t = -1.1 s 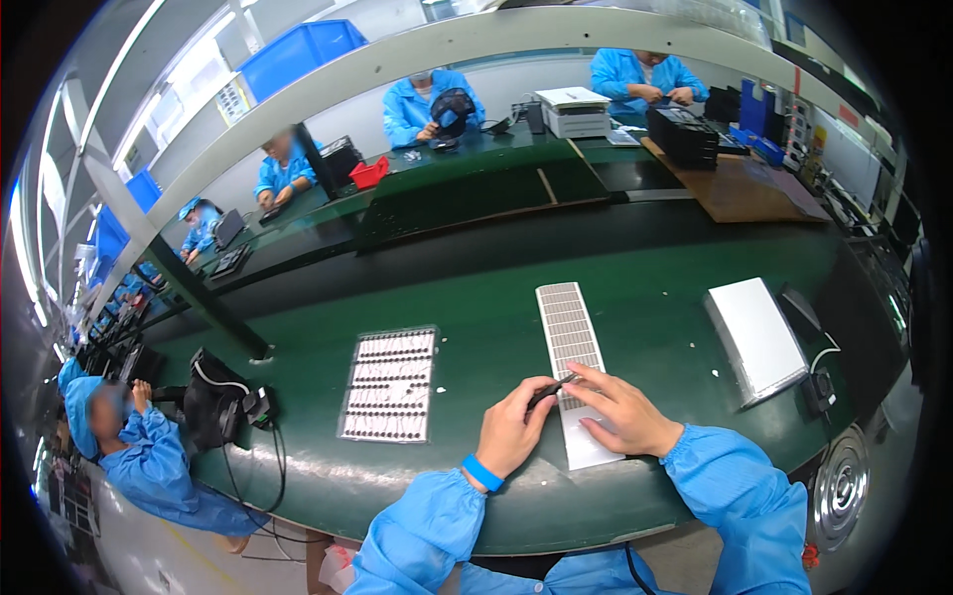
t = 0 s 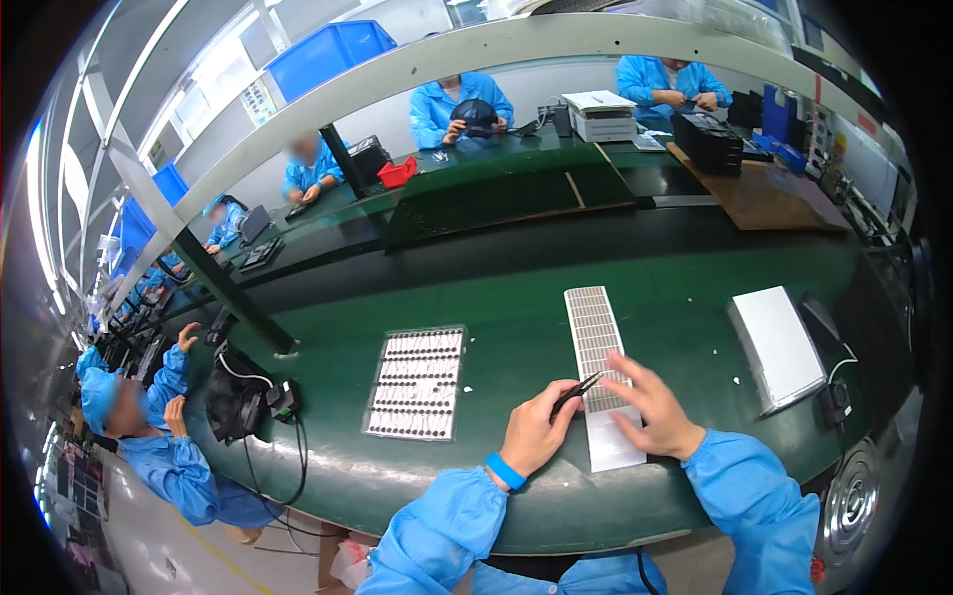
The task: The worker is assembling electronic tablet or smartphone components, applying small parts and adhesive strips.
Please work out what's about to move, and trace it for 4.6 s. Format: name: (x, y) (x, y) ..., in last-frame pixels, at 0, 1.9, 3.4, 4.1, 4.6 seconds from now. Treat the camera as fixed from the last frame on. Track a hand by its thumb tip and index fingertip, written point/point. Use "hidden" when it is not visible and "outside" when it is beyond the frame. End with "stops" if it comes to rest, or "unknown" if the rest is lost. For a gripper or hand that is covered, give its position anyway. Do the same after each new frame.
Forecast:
black tweezers: (575, 391) (557, 400) (568, 401) (578, 396) (599, 406)
left hand: (580, 401)/(580, 384) (562, 405)/(564, 390) (574, 408)/(576, 389) (586, 404)/(586, 388) (600, 415)/(603, 396)
right hand: (624, 411)/(610, 376) (838, 329)/(819, 290) (817, 213)/(744, 170) (625, 398)/(615, 377) (629, 397)/(622, 394)

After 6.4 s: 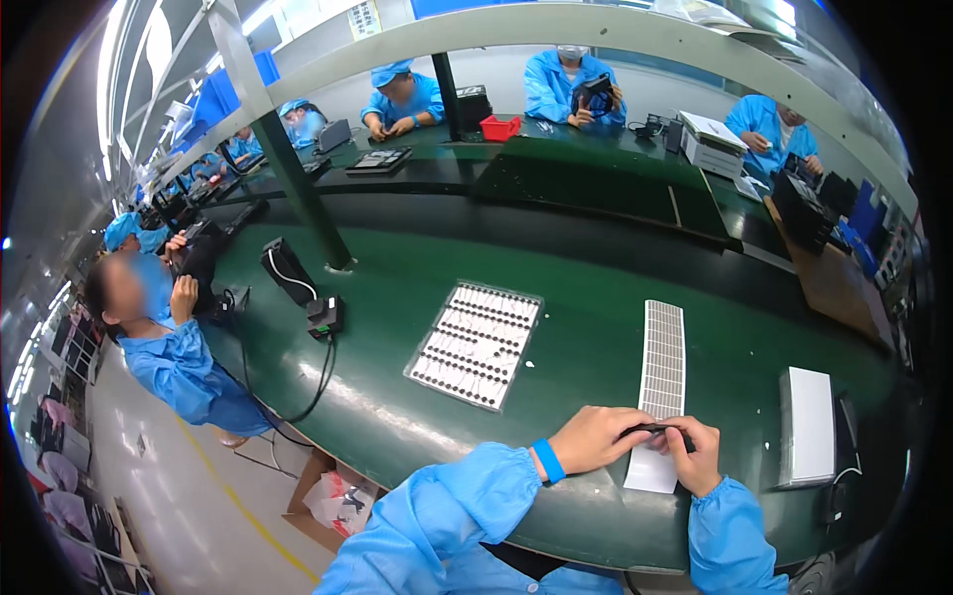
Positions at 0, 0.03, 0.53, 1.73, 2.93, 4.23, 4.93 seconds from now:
black tweezers: (645, 428) (644, 432) (641, 433) (671, 411) (648, 423) (648, 432) (644, 434)
left hand: (648, 440)/(658, 424) (647, 440)/(656, 424) (645, 440)/(653, 425) (654, 422)/(649, 411) (648, 435)/(647, 423) (639, 454)/(658, 424) (641, 452)/(656, 427)
right hand: (671, 433)/(665, 429) (669, 434)/(663, 429) (666, 434)/(661, 430) (703, 413)/(697, 403) (663, 440)/(656, 420) (663, 436)/(669, 422) (659, 441)/(664, 425)

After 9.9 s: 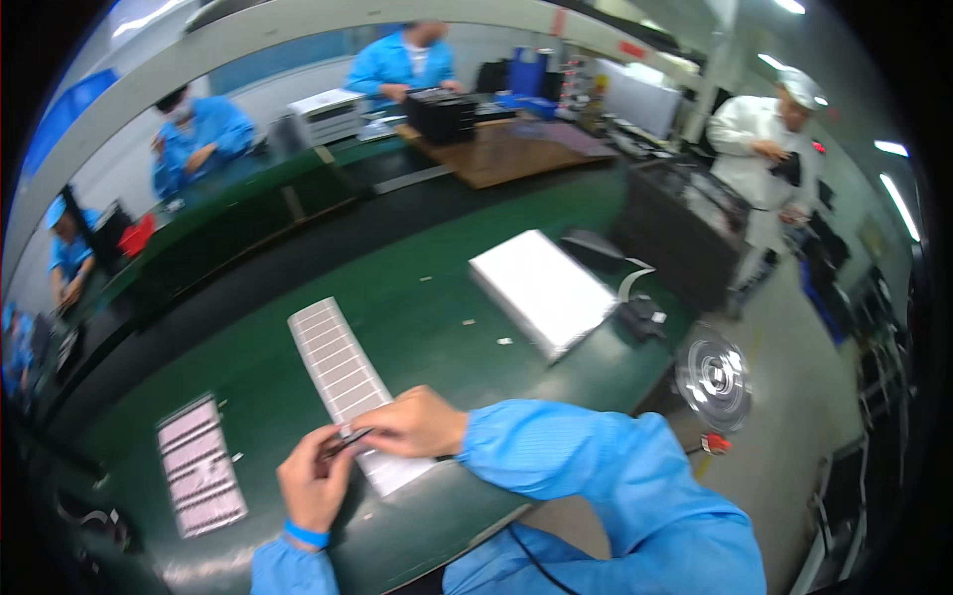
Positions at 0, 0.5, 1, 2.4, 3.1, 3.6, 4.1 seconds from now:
black tweezers: (345, 440) (328, 427) (319, 439) (322, 453) (324, 454) (319, 455) (355, 452)
left hand: (349, 447)/(340, 432) (298, 429)/(304, 429) (327, 436)/(325, 428) (345, 449)/(337, 432) (342, 452)/(337, 436) (340, 457)/(336, 448) (370, 455)/(371, 443)
right hand: (372, 441)/(359, 425) (369, 433)/(362, 421) (366, 437)/(365, 427) (368, 439)/(373, 431) (370, 453)/(375, 439) (363, 457)/(373, 447) (391, 454)/(393, 446)

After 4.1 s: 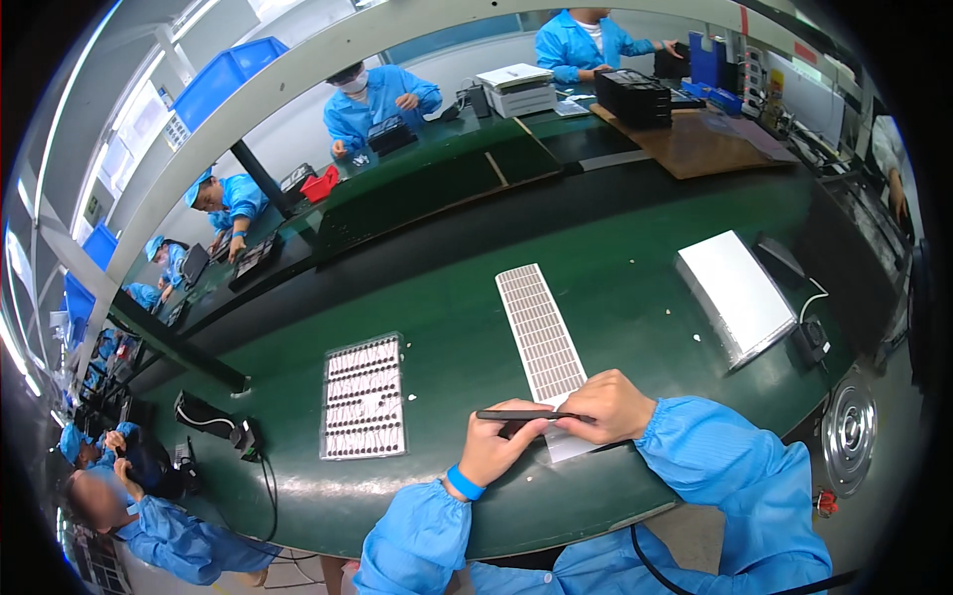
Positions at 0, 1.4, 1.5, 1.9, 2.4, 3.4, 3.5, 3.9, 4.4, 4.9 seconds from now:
black tweezers: (529, 415) (522, 418) (525, 418) (537, 415) (552, 412) (561, 419) (562, 417) (560, 419) (570, 409) (562, 406)
left hand: (543, 421)/(547, 410) (549, 426)/(549, 413) (550, 426)/(550, 415) (550, 424)/(547, 422) (551, 431)/(543, 448) (557, 429)/(562, 434) (557, 429)/(561, 434) (556, 430)/(562, 432) (552, 422)/(552, 406) (539, 419)/(542, 420)
right hand: (562, 424)/(566, 417) (562, 424)/(573, 419) (564, 426)/(574, 420) (568, 429)/(572, 424) (568, 411)/(553, 391) (568, 425)/(544, 402) stops

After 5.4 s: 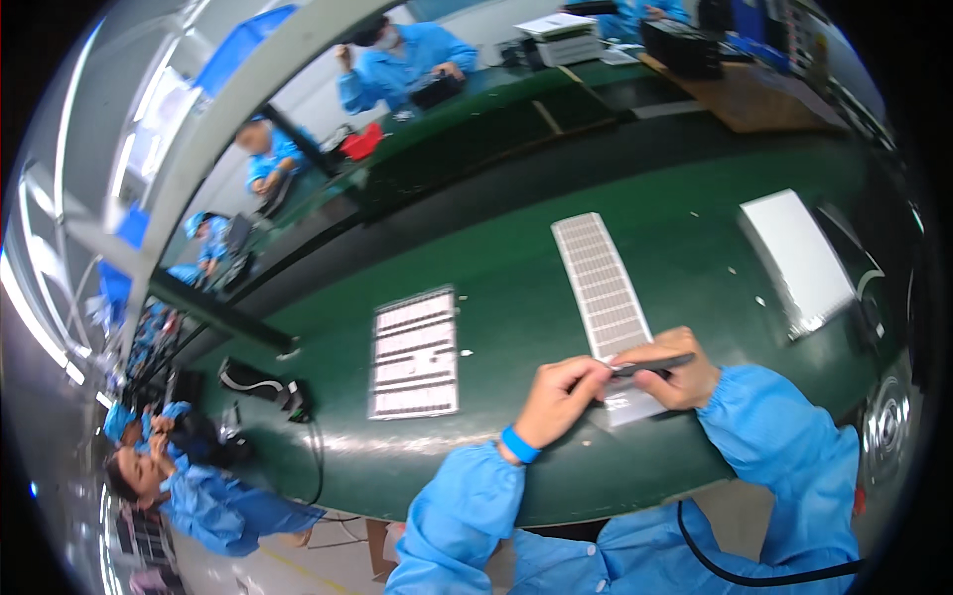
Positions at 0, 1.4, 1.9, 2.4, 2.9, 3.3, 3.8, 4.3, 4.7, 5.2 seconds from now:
left hand: (603, 372)/(605, 378) (603, 359)/(592, 368) (616, 344)/(602, 357) (601, 337)/(605, 353) (602, 339)/(603, 353) (606, 338)/(606, 350) (603, 350)/(602, 353) (597, 349)/(596, 336) (599, 352)/(593, 354) (601, 354)/(597, 354)
right hand: (635, 379)/(619, 363) (637, 389)/(624, 357) (650, 360)/(637, 332) (649, 356)/(638, 331) (651, 355)/(638, 330) (651, 356)/(638, 331) (638, 371)/(624, 347) stops

